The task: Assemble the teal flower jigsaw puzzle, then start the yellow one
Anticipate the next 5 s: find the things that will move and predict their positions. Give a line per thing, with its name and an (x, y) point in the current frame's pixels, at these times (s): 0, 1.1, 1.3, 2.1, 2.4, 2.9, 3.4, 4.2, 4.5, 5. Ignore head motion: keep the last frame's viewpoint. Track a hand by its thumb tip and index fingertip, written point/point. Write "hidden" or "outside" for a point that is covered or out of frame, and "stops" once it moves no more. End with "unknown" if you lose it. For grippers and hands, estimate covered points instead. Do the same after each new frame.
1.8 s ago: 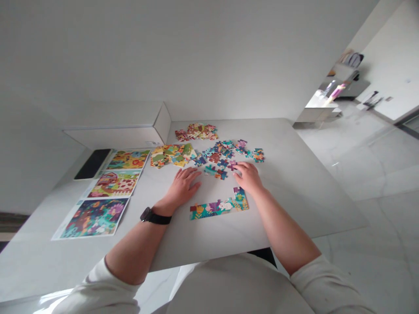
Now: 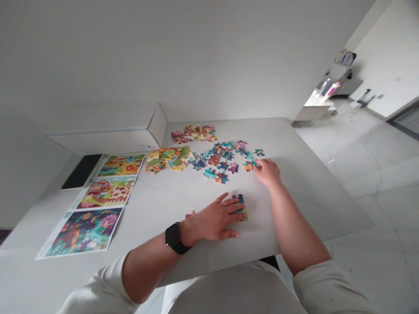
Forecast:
dark purple puzzle piece: (233, 167) (233, 167) (233, 167) (233, 167) (233, 167) (234, 167) (230, 163) (218, 159) (223, 163) (237, 189)
blue and teal puzzle piece: (199, 164) hidden hidden hidden (199, 167) (193, 176) (188, 185) stops
left hand: (239, 238)/(247, 218) (201, 175)/(205, 167) (201, 176)/(204, 167) (206, 170)/(205, 159) (208, 168)/(203, 164) (188, 179)/(191, 172) (200, 172)/(198, 165) (217, 166)/(209, 155) (220, 170)/(215, 158) (218, 187)/(224, 180)
right hand: (255, 168)/(254, 163) (232, 156)/(231, 151) (231, 160)/(230, 152) (222, 156)/(227, 156) (213, 164)/(215, 162) (235, 174)/(237, 169) (231, 165)/(233, 161) (218, 158)/(221, 150) (218, 161)/(221, 157) (233, 187)/(236, 183)

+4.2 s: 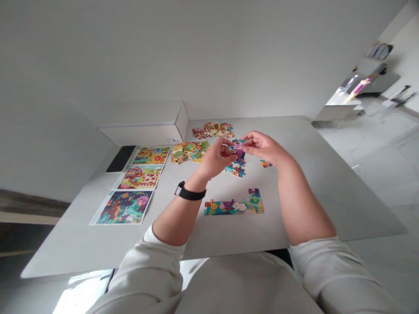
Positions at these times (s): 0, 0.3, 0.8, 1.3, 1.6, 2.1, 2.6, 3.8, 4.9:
dark purple puzzle piece: (239, 151) (242, 155) (255, 182) (255, 186) (255, 184) (254, 183) (248, 185) (248, 189) (248, 189)
navy blue puzzle piece: (240, 161) (240, 161) (240, 161) (240, 161) (240, 161) (240, 161) (240, 161) (245, 158) (247, 156)
left hand: (238, 157)/(230, 147) (239, 161)/(236, 150) (236, 179)/(242, 173) (238, 186)/(253, 188) (242, 201)/(256, 199) (247, 208)/(253, 199) (246, 208)/(250, 199) (204, 164)/(210, 159) (215, 172)/(222, 172)
right hand: (240, 149)/(241, 143) (238, 153)/(241, 150) (250, 179)/(253, 177) (251, 182)/(253, 180) (252, 182)/(253, 180) (253, 183)/(252, 176) (251, 187)/(249, 183) (252, 173)/(239, 168) (250, 170)/(238, 165)

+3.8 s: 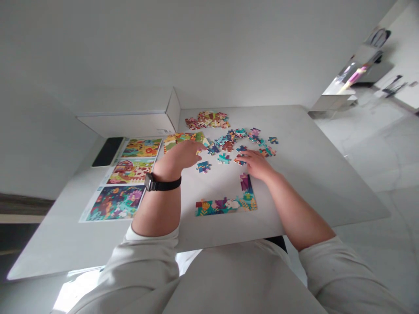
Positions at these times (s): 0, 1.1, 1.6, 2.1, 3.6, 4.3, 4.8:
orange and blue puzzle piece: (240, 160) (236, 157) (229, 159) stops
left hand: (199, 156)/(205, 150) (211, 164)/(218, 164) (216, 161)/(215, 158) (233, 167)/(239, 163) (220, 158)/(224, 154) (220, 158)/(223, 154) (218, 155)/(221, 151)
right hand: (249, 165)/(235, 160) (247, 161)/(234, 156) (276, 154)/(272, 152) (271, 154)/(268, 151) (250, 152)/(250, 145) (256, 152)/(255, 146) (266, 142)/(265, 138)

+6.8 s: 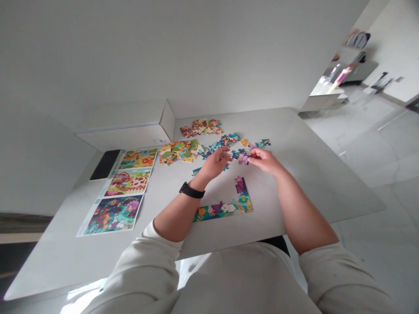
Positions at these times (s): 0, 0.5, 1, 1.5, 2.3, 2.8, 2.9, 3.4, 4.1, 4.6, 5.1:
pink flower puzzle piece: (244, 160) (238, 174) (238, 174) (239, 175) (239, 177) stops
turquoise puzzle piece: (211, 165) (211, 165) (211, 165) (211, 165) (211, 165) (211, 165) (211, 165) (211, 165) (212, 165) (221, 162) (222, 163)
orange and blue puzzle piece: (222, 165) (222, 165) (222, 165) (222, 165) (222, 165) (222, 165) (222, 165) (222, 165) (234, 158) stops
left hand: (231, 155)/(230, 152) (232, 173)/(237, 171) (235, 182)/(238, 179) (235, 181)/(237, 180) (235, 195)/(240, 182) (233, 189)/(235, 177) (223, 180)/(223, 170) (190, 176)/(195, 173) (209, 175)/(210, 170) (218, 176)/(223, 169) (223, 152)/(225, 147)
right hand: (245, 160)/(247, 158) (242, 172)/(242, 169) (241, 172)/(240, 170) (242, 172)/(238, 169) (242, 180)/(240, 177) (243, 173)/(240, 172) (245, 166)/(243, 166) (241, 165)/(238, 162) (237, 164)/(236, 160) (240, 161)/(242, 158) (242, 156)/(242, 155)

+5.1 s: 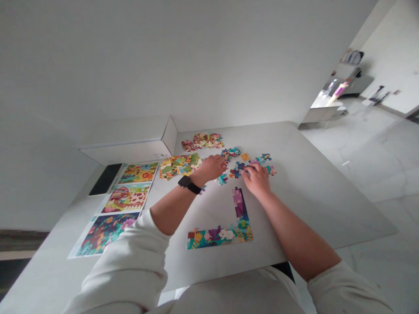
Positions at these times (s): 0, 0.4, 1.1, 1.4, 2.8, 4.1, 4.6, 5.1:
left hand: (224, 167)/(226, 162) (236, 159)/(234, 152) (240, 168)/(242, 158) (236, 163)/(237, 155) (223, 164)/(222, 155) (216, 169)/(211, 158) (228, 182)/(228, 169) (214, 197)/(214, 181)
right hand: (243, 171)/(243, 170) (262, 162)/(258, 161) (259, 163)/(252, 159) (251, 166)/(246, 163) (250, 167)/(249, 161) (243, 172)/(240, 167) (239, 179)/(235, 173) (243, 174)/(240, 169)

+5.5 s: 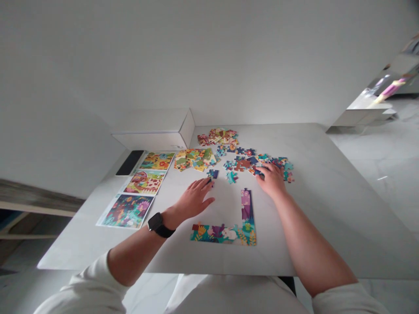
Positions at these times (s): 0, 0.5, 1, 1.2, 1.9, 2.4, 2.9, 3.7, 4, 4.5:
left hand: (212, 198)/(214, 183) (215, 199)/(218, 186) (227, 174)/(225, 162) (233, 176)/(232, 165) (238, 182)/(240, 171) (235, 168)/(236, 159) (236, 166)/(236, 159) (235, 166)/(237, 158) (233, 162)/(233, 160) (220, 156)/(217, 153)
right hand: (258, 174)/(255, 169) (255, 177)/(250, 172) (254, 177)/(249, 172) (253, 177)/(248, 171) (253, 177)/(250, 172) (253, 177)/(250, 172) (250, 177)/(247, 173) (249, 180)/(244, 175) (278, 166)/(274, 160) (275, 170)/(274, 164)

